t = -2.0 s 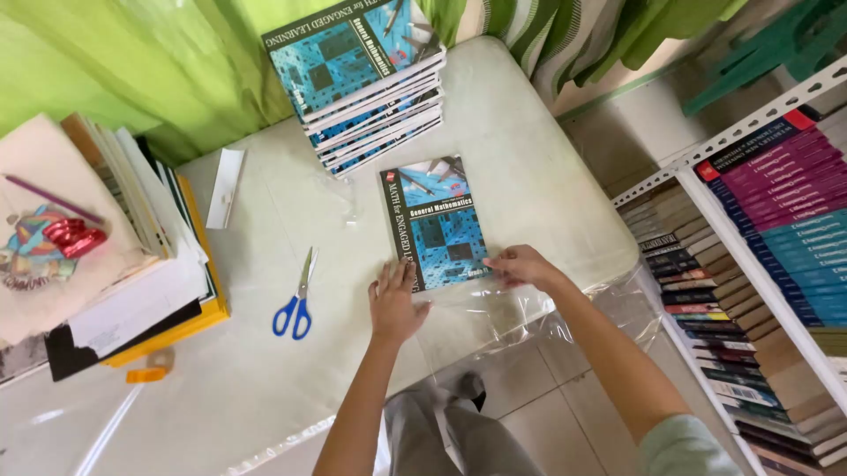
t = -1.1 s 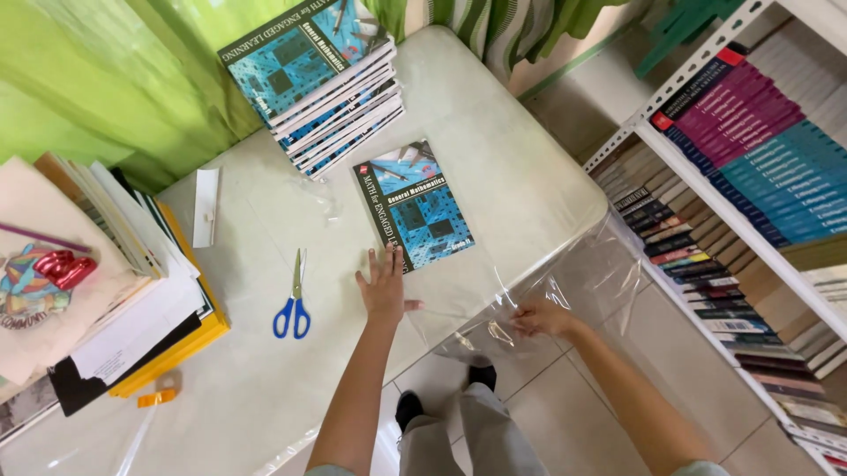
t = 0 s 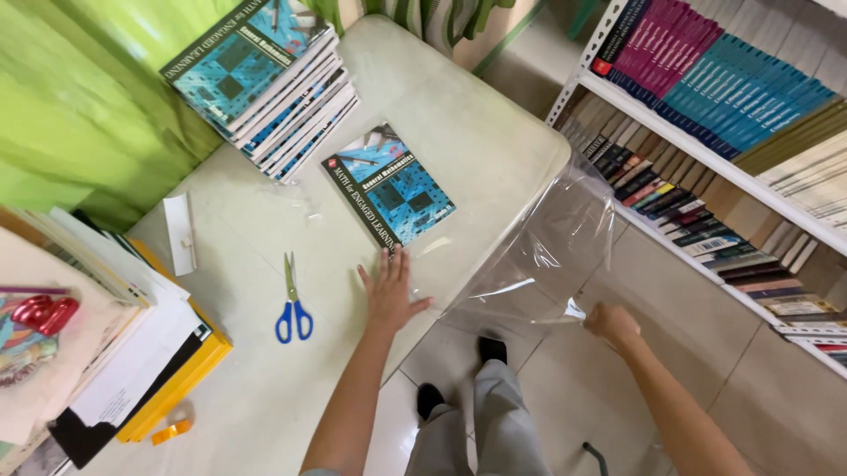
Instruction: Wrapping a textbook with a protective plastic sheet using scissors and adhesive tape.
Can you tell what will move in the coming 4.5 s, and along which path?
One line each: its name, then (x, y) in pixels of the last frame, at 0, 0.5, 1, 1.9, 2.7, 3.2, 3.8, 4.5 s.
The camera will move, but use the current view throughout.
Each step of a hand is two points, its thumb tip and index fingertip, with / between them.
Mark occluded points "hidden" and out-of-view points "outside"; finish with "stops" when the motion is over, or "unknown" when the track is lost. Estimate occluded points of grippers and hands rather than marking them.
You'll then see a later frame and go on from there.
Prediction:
blue-handled scissors: (292, 301) (292, 301) (292, 301) (279, 311) (332, 295) (349, 285) (383, 261) (430, 256)
clear plastic sheet: (513, 262) (499, 265) (504, 242) (510, 249) (475, 254) (471, 251) (479, 242) (489, 244)
left hand: (433, 302)/(403, 249) (433, 316)/(407, 275) (419, 302)/(398, 287) (315, 293)/(309, 290) (332, 315)/(325, 299) (333, 303)/(333, 301) (363, 295)/(362, 284) (367, 247)/(365, 251)
right hand: (588, 322)/(594, 319) (521, 233)/(518, 221) (433, 240)/(435, 232) (410, 252)/(412, 246) (336, 285)/(338, 286) (375, 263)/(372, 267) (368, 286)/(367, 284) (419, 265)/(416, 275)

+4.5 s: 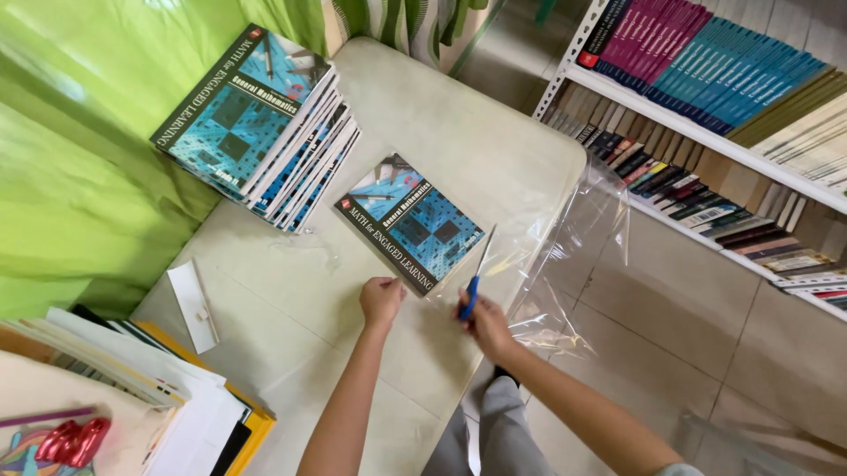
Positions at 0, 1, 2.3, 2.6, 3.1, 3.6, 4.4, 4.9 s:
blue General Mathematics textbook: (409, 223) (400, 230) (407, 239) (415, 255) (417, 258) (417, 260) (422, 257) (426, 256)
blue-handled scissors: (475, 279) (453, 208) (474, 202) (522, 251) (547, 345) (446, 416) (450, 385) (455, 380)
left hand: (401, 279)/(399, 283) (391, 256)/(387, 264) (410, 279)/(407, 275) (419, 292)/(412, 287) (422, 296)/(413, 290) (421, 298)/(412, 290) (427, 291)/(419, 288) (431, 292)/(423, 291)
right hand: (467, 291)/(464, 301) (455, 232)/(459, 226) (470, 224)/(469, 222) (505, 263)/(502, 270) (534, 347)/(519, 360) (438, 422)/(419, 439) (443, 387)/(428, 404) (450, 383)/(432, 403)

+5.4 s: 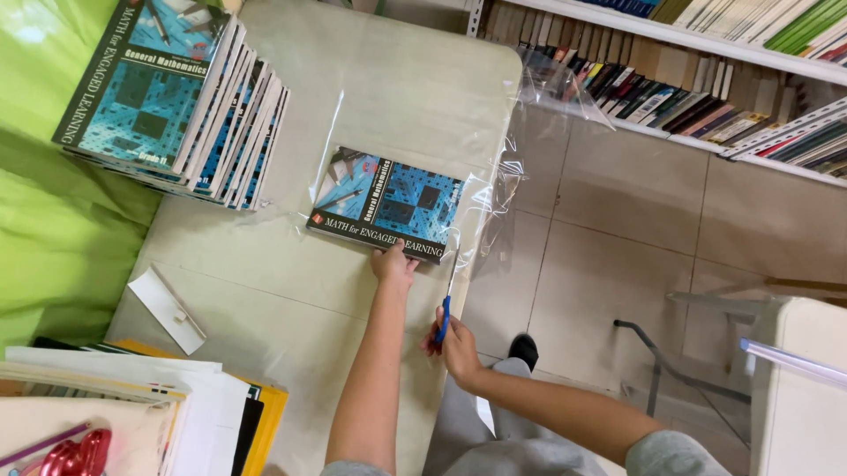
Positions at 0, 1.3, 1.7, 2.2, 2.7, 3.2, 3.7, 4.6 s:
blue-handled scissors: (447, 299) (456, 273) (461, 261) (467, 249) (475, 232) (478, 223) (483, 222) (519, 192)
clear plastic sheet: (496, 165) (507, 166) (507, 165) (509, 160) (511, 161) (513, 160) (514, 156) (498, 148)
left hand: (401, 240)/(393, 240) (405, 240)/(398, 239) (406, 239)/(399, 239) (408, 239)/(400, 239) (408, 240)/(403, 239) (411, 240)/(404, 238) (409, 241)/(401, 237) (384, 255)/(357, 256)
right hand: (442, 307)/(433, 331) (450, 282)/(440, 303) (455, 268)/(446, 292) (461, 255)/(454, 279) (468, 238)/(463, 263) (472, 228)/(467, 254) (476, 230)/(473, 253) (532, 192)/(550, 203)

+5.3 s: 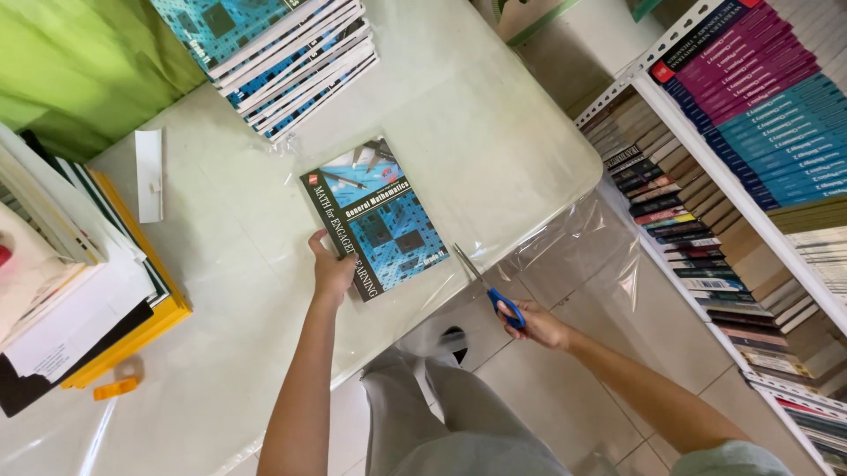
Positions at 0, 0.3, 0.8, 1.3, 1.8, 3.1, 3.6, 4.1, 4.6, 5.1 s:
blue General Mathematics textbook: (375, 218) (377, 217) (376, 218) (377, 217) (376, 218) (381, 214) (342, 227) (304, 253) (293, 240) (305, 244)
blue-handled scissors: (490, 291) (488, 290) (489, 288) (481, 274) (465, 249) (410, 145) (445, 141) (436, 142) stops
left hand: (353, 255)/(324, 230) (356, 255)/(325, 232) (356, 254)/(327, 232) (357, 254)/(329, 230) (356, 254)/(327, 232) (361, 252)/(332, 228) (315, 262)/(288, 233) (276, 286)/(256, 251) (311, 254)/(303, 243) (307, 275)/(308, 247)
right hand: (501, 302)/(504, 322) (499, 304)/(502, 322) (500, 303)/(505, 320) (489, 286)/(496, 304) (472, 257)/(478, 279) (407, 149)/(418, 173) (450, 162)/(467, 161) (358, 244)/(364, 231) (335, 253)/(343, 230) (357, 251)/(372, 224)

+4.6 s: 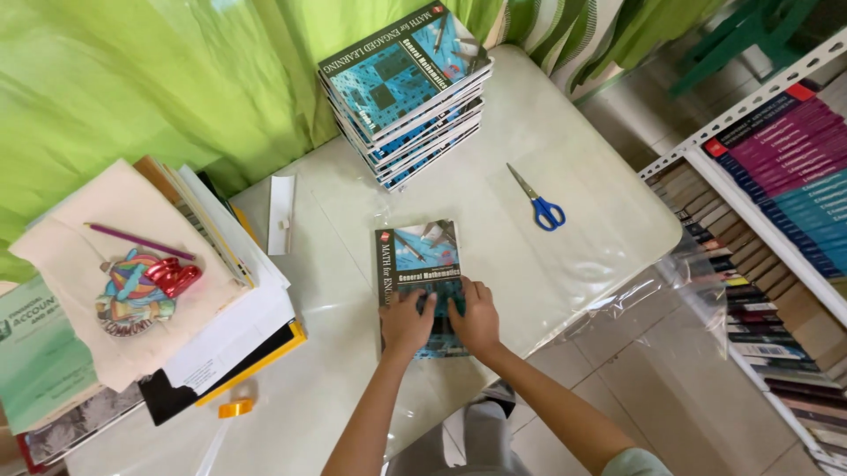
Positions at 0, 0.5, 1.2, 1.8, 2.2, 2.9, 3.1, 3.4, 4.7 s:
blue General Mathematics textbook: (421, 288) (422, 292) (421, 291) (405, 308) stops
orange adhesive tape roll: (236, 409) (236, 409) (236, 409) (236, 409) (236, 409) (253, 398) (279, 405) (345, 435) (411, 429)
left hand: (429, 301)/(418, 291) (421, 321)/(421, 295) (389, 325)/(388, 301) (386, 378)/(389, 354) (344, 418)/(354, 400) (246, 396)/(245, 389) (270, 397)/(273, 393) (348, 437)/(341, 426) (409, 422)/(399, 408)
right hand: (452, 301)/(460, 280) (459, 299)/(474, 274) (455, 296)/(474, 274) (441, 376)/(439, 363) (400, 424)/(398, 415) (295, 445)/(294, 435) (299, 446)/(302, 428) (388, 438)/(398, 419) (455, 443)/(435, 406)

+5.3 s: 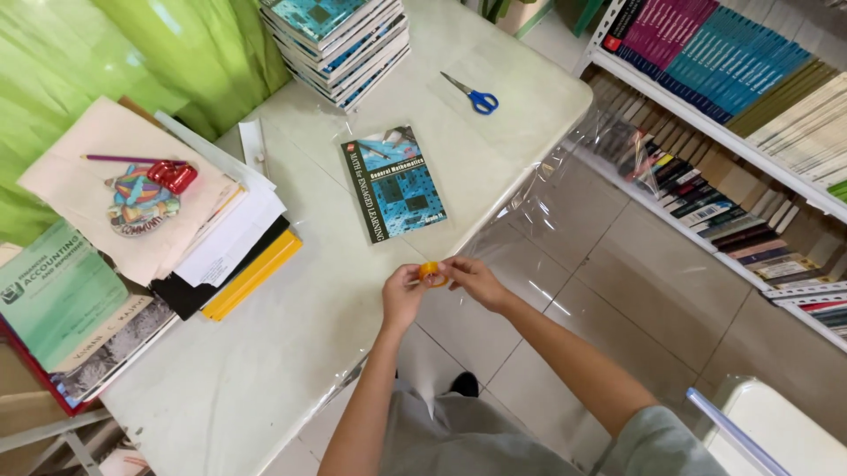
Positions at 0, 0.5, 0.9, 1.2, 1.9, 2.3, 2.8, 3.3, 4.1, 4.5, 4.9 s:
orange adhesive tape roll: (430, 272) (438, 270) (425, 265) (420, 251) (403, 254) (405, 240) (397, 225) (393, 227) (398, 228) (403, 233) (403, 235)
left hand: (429, 276)/(422, 269) (430, 273)/(433, 255) (422, 269)/(423, 251) (416, 262)/(418, 241) (401, 260)/(405, 231) (398, 248)/(402, 224) (391, 224)/(398, 206) (393, 234)/(398, 216) (398, 246)/(397, 205) (396, 244)/(401, 220) (395, 245)/(398, 220)
right hand: (444, 263)/(437, 264) (441, 266)/(438, 270) (432, 262)/(432, 266) (440, 248)/(436, 255) (426, 244)/(417, 254) (434, 231)/(421, 240) (437, 212)/(425, 225) (422, 226)/(410, 228) (415, 216)/(411, 225) (425, 231)/(416, 231) (428, 235)/(414, 233)

